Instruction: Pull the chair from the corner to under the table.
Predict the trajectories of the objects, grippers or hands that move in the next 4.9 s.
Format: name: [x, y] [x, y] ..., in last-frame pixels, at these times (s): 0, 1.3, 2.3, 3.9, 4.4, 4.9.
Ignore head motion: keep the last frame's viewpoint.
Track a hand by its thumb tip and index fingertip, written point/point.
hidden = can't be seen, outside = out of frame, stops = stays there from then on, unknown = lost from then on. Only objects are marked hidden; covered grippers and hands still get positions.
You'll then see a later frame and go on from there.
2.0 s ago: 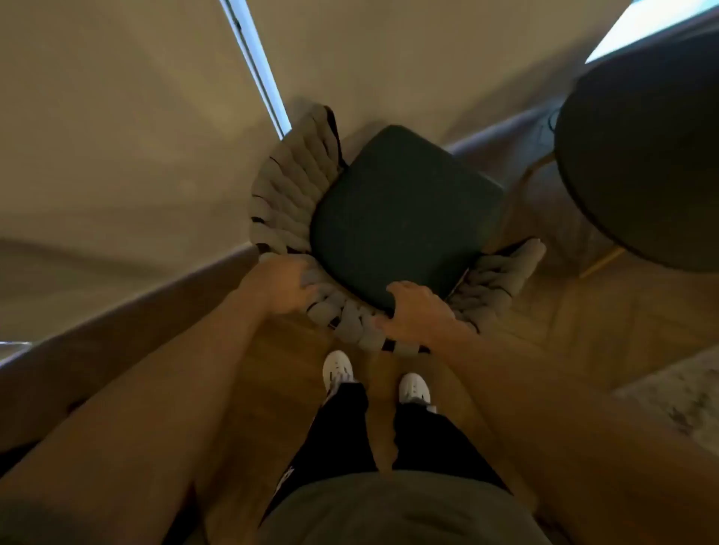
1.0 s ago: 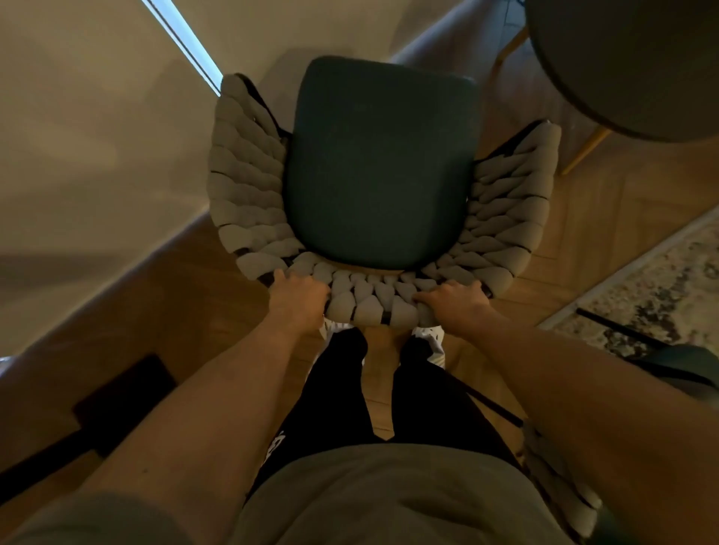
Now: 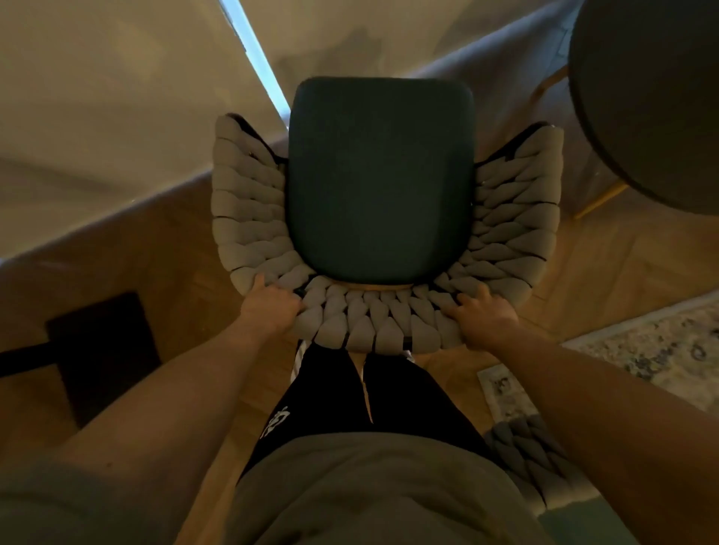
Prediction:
woven chair with green seat: [380, 208] [316, 229] [305, 233] [264, 228] [192, 264] [132, 272]
left hand: [287, 309]/[292, 311] [343, 368]/[344, 357] [427, 282]/[417, 276] [378, 250]/[377, 267] [277, 287]/[284, 304] [192, 311]/[206, 327]
right hand: [461, 338]/[442, 307] [465, 243]/[433, 240] [406, 112]/[387, 138] [329, 98]/[328, 101] [225, 138]/[229, 141] [147, 159]/[157, 161]

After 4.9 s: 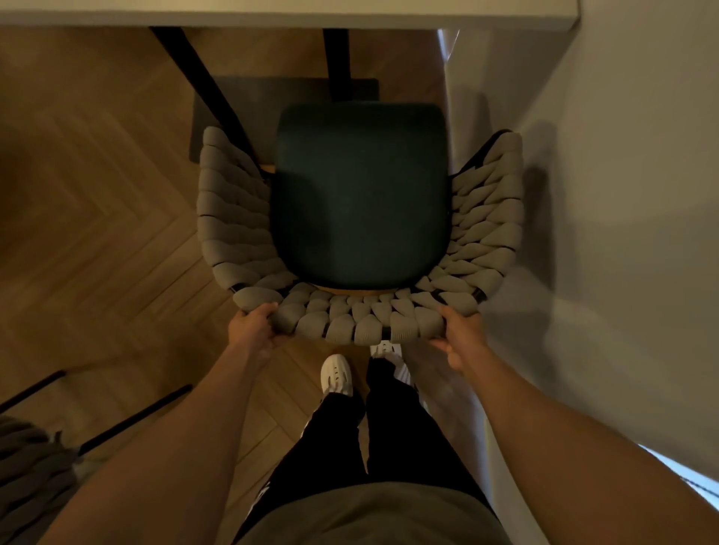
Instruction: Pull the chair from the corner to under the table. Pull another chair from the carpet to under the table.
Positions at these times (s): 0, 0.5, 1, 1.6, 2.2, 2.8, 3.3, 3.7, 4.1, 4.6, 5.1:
woven chair with green seat: [28, 483] [28, 483] [28, 483] [28, 483] [28, 483] [28, 483] [28, 483] [3, 510] [22, 508] [40, 530] [51, 534]
left hand: [274, 305]/[262, 301] [285, 300]/[273, 296] [285, 311]/[283, 313] [262, 396]/[267, 394] [172, 478]/[172, 478] outside outside outside outside outside outside
right hand: [437, 309]/[439, 308] [445, 298]/[450, 288] [442, 312]/[437, 312] [359, 365]/[363, 361] [221, 406]/[234, 388] [27, 501]/[46, 478] outside outside outside outside outside

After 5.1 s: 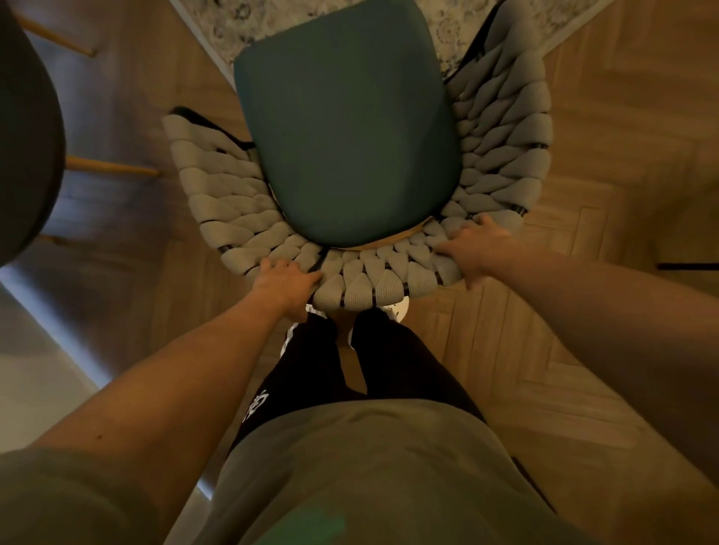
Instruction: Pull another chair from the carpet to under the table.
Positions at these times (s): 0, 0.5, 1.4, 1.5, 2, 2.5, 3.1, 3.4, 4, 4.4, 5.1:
woven chair with green seat: [357, 152] [364, 166] [447, 227] [455, 231] [495, 275] [468, 321] [438, 358] [433, 360] [437, 362] [447, 389] [476, 496]
left hand: [308, 314]/[321, 270] [293, 314]/[319, 287] [308, 278]/[339, 281] [314, 269]/[344, 275] [368, 229]/[394, 250] [405, 202]/[408, 235] [450, 225]/[435, 258] [469, 225]/[451, 252] [460, 241]/[471, 231] [479, 277]/[490, 268] [511, 416]/[523, 394]
right hand: [465, 287]/[435, 250] [457, 302]/[431, 277] [429, 386]/[422, 348] [427, 386]/[421, 351] [393, 386]/[413, 352] [334, 346]/[362, 330] [313, 310]/[342, 313] [315, 285]/[347, 299] [318, 329]/[311, 325] [329, 362]/[324, 360] [369, 496]/[358, 478]

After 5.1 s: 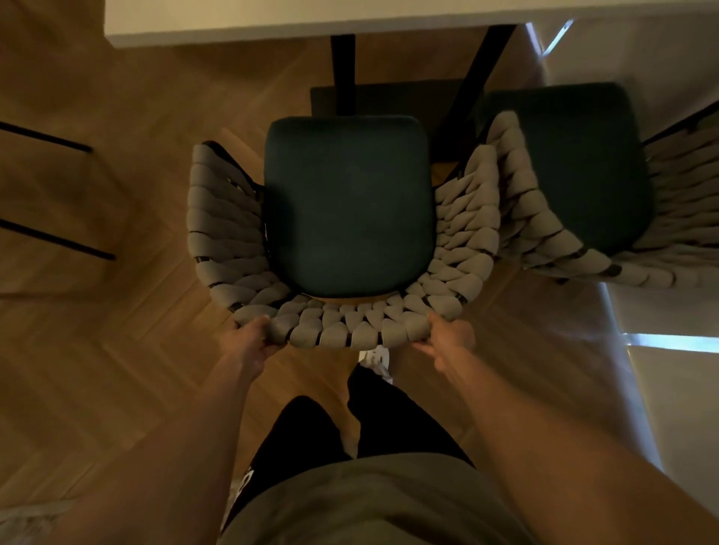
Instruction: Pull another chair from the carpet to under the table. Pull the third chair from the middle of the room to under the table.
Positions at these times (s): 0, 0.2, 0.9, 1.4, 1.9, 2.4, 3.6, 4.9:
woven chair with green seat: [348, 227] [346, 220] [343, 213] [345, 209] [358, 201] stops
woven chair with gray seat: [22, 228] [22, 228] [22, 228] [22, 228] [22, 228] [22, 228] [22, 228] outside
left hand: [270, 319]/[253, 317] [273, 303]/[260, 303] [269, 285]/[258, 286] [272, 294]/[269, 295] [252, 326]/[251, 328] [129, 367]/[132, 370] outside outside
right hand: [426, 314]/[431, 320] [426, 299]/[432, 305] [421, 282]/[426, 288] [422, 289]/[425, 296] [361, 320]/[364, 322] [214, 317]/[222, 311] outside outside

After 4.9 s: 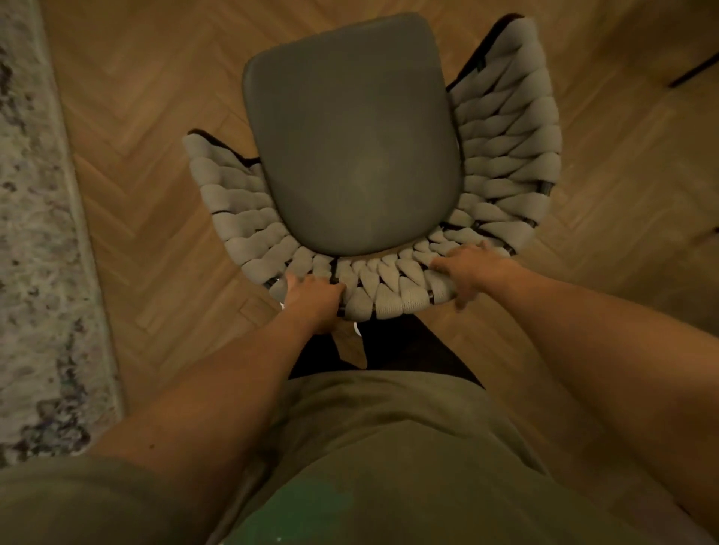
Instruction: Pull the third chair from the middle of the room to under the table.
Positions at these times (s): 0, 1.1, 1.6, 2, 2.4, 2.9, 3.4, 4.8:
woven chair with gray seat: [365, 163] [435, 177] [470, 199] [481, 230] [483, 261] [486, 261] [488, 261] [514, 382]
left hand: [337, 317]/[338, 293] [297, 200]/[328, 207] [352, 119]/[365, 145] [429, 91]/[429, 128] [492, 98]/[485, 131] [575, 103]/[548, 128] [601, 106]/[590, 163] [617, 304]/[626, 310]
right hand: [457, 309]/[433, 265] [385, 305]/[391, 277] [356, 265]/[381, 243] [367, 223]/[385, 222] [377, 186]/[408, 202] [433, 130]/[447, 162] [460, 102]/[467, 151] [464, 324]/[447, 321]

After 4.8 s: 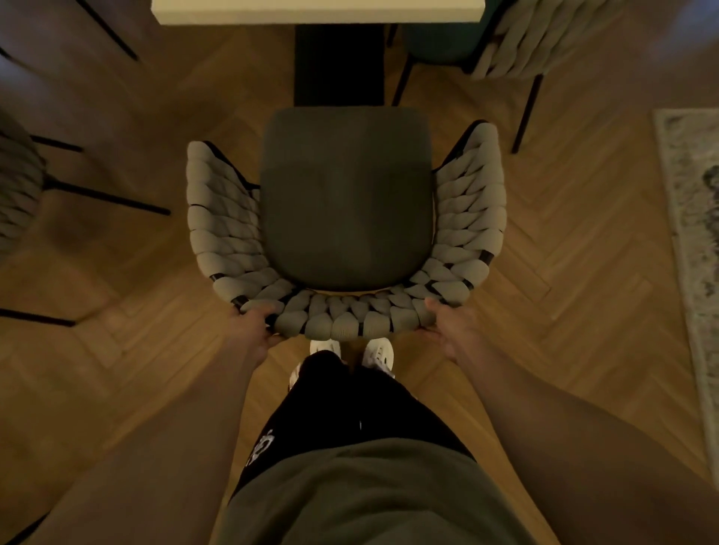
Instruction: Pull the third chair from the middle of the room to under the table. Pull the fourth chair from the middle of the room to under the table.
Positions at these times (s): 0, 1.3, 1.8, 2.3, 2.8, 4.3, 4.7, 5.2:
woven chair with gray seat: [346, 222] [342, 160] [342, 160] [342, 160] [342, 160] hidden hidden hidden
woven chair with gray seat: [17, 180] [17, 180] [17, 180] [17, 180] [17, 180] outside outside outside
left hand: [278, 308]/[264, 298] [277, 260]/[275, 262] [244, 313]/[243, 315] [111, 334]/[114, 337] [5, 285]/[10, 291] outside outside outside
right hand: [425, 300]/[431, 300] [402, 256]/[406, 256] [321, 287]/[322, 286] [174, 291]/[181, 285] [67, 230]/[74, 227] outside outside outside

